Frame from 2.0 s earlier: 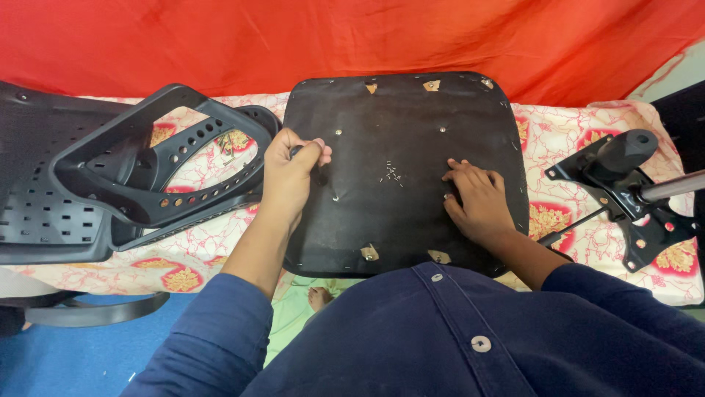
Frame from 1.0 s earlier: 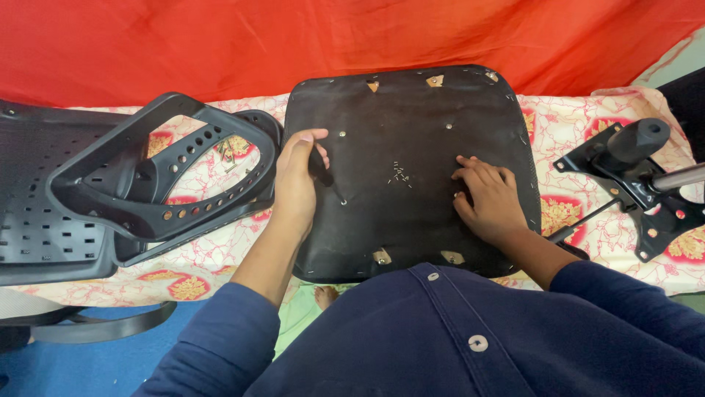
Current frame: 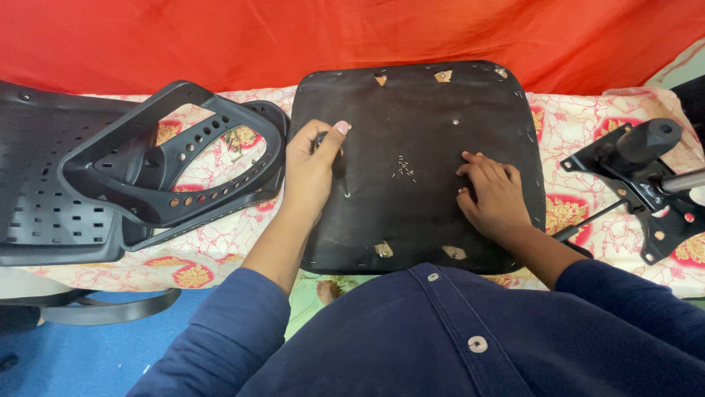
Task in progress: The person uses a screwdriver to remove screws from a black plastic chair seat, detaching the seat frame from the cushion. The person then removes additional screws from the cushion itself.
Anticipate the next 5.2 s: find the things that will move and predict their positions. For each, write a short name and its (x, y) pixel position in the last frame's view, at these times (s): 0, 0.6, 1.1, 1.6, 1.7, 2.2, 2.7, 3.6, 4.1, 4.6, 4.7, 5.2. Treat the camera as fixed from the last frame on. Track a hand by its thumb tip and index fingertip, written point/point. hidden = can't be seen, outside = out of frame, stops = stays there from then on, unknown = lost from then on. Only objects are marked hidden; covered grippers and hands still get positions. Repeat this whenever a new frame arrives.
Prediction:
left hand: (341, 127)/(337, 145) (339, 127)/(344, 137) (329, 127)/(329, 133) (331, 134)/(313, 146) (328, 132)/(319, 144) (339, 132)/(322, 146) (319, 122)/(335, 133) (332, 125)/(327, 138) (325, 117)/(321, 133) (342, 134)/(342, 140) (348, 136)/(334, 146) (330, 123)/(346, 131)

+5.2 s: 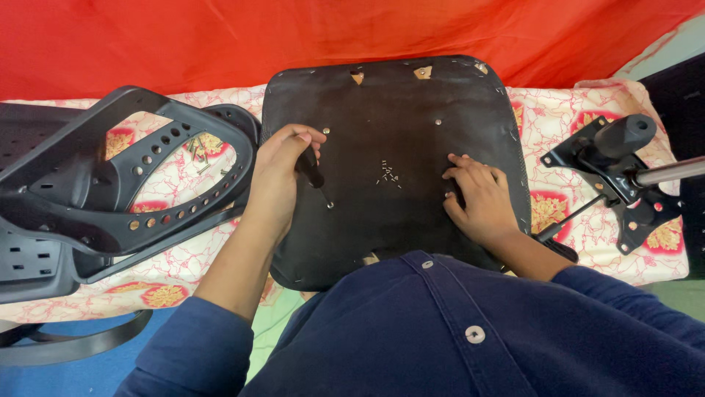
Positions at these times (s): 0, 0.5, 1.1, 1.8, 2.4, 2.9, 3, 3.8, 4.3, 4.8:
black-handled screwdriver: (314, 176) (316, 184) (317, 181) (315, 181) (293, 178) (304, 175) (310, 173) (315, 175) (318, 174) (309, 172)
silver screw: (329, 205) (333, 206) (334, 207) (334, 208) (309, 203) (316, 201) (322, 201) (331, 195) stops
left hand: (305, 134)/(322, 141) (324, 151)/(305, 154) (320, 140)/(310, 149) (318, 141)/(308, 151) (282, 145)/(292, 152) (307, 135)/(300, 148) (310, 135)/(315, 143) (323, 137)/(312, 148) (321, 139)/(316, 150) (291, 124)/(310, 141)
right hand: (451, 197)/(448, 177) (450, 197)/(448, 176) (452, 198)/(450, 178) (452, 199)/(450, 179) (423, 210)/(417, 187) (434, 202)/(427, 178) (441, 202)/(433, 176) (451, 199)/(449, 169) stops

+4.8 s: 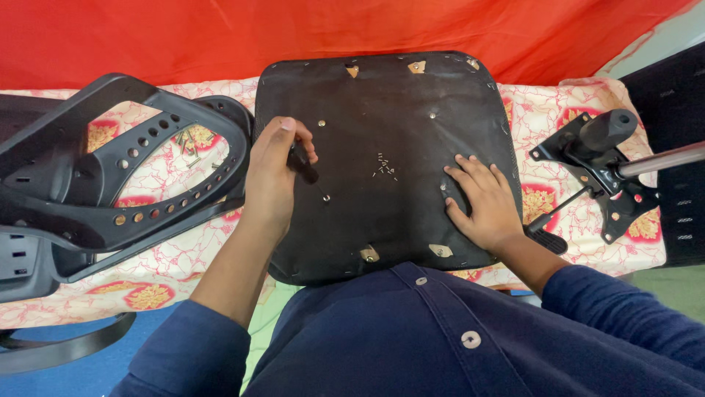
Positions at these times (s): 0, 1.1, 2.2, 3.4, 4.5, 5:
left hand: (289, 121)/(308, 139) (323, 144)/(298, 151) (315, 138)/(294, 146) (314, 132)/(319, 142) (333, 152)/(296, 161) (322, 148)/(317, 156)

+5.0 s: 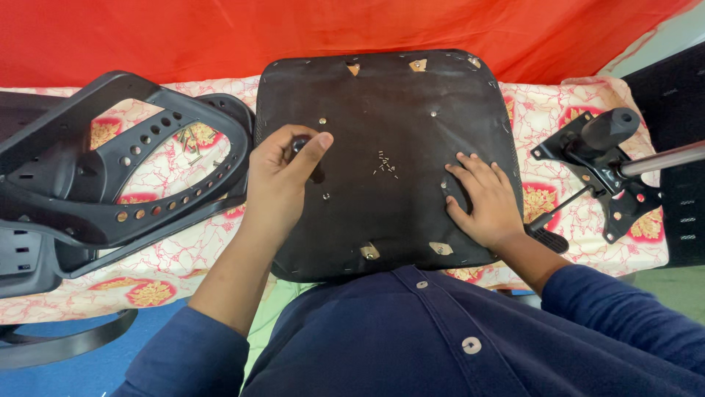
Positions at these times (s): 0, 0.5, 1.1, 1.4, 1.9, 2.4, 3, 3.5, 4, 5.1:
black-handled screwdriver: (315, 173) (297, 177) (286, 199) (287, 196) (285, 199) (286, 198) (301, 172) (317, 137) (373, 158) (411, 200)
silver screw: (326, 196) (326, 194) (325, 194) (327, 193) (326, 193) (335, 181) (348, 165) (392, 173) stops
left hand: (325, 140)/(321, 148) (306, 130)/(280, 147) (327, 204)/(328, 185) (326, 200)/(328, 193) (333, 202)/(322, 188) (334, 191)/(318, 193) (353, 155)/(334, 165) (357, 118)/(347, 133) (403, 163)/(402, 146) (391, 196)/(385, 196)
right hand: (451, 201)/(450, 167) (451, 201)/(450, 167) (450, 202)/(449, 168) (449, 201)/(449, 168) (449, 201)/(450, 169) (449, 201)/(450, 168) (449, 200)/(450, 168) (448, 201)/(450, 167) (450, 199)/(452, 165) (420, 213)/(414, 187)

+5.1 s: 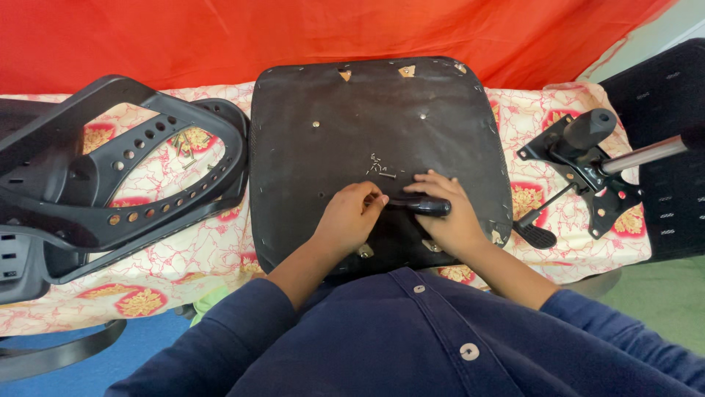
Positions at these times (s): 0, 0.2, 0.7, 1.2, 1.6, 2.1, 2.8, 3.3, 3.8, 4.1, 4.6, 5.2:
black-handled screwdriver: (405, 203) (402, 199) (451, 167) (464, 162) (456, 158) (447, 163) (462, 165) (469, 160) (465, 168) (468, 166) (462, 158) (458, 158)
left hand: (386, 199)/(379, 199) (381, 196)/(377, 196) (332, 204)/(315, 175) (333, 220)/(306, 172) stops
right hand: (414, 216)/(408, 190) (403, 213)/(399, 175) (467, 121)/(470, 141) (498, 110)/(484, 143) (477, 104)/(478, 122) (471, 108)/(455, 142) (501, 130)/(481, 148) (505, 120)/(498, 131) (498, 133)/(489, 154) (499, 134)/(500, 161) (509, 114)/(487, 129) (482, 121)/(482, 122)

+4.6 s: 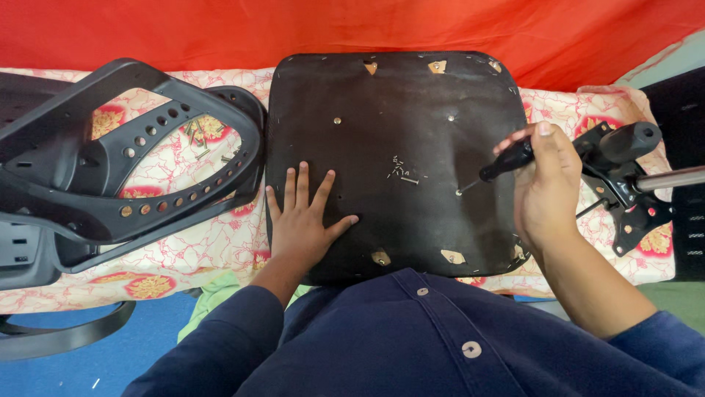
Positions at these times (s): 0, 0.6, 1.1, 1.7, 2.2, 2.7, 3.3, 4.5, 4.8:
right hand: (551, 126)/(524, 139) (520, 131)/(520, 132) (529, 135)/(507, 148) (509, 147)/(525, 149) (488, 153)/(516, 149) (489, 163)/(516, 157) (490, 163)/(506, 160) (485, 167)/(509, 143) (488, 161)/(509, 143)

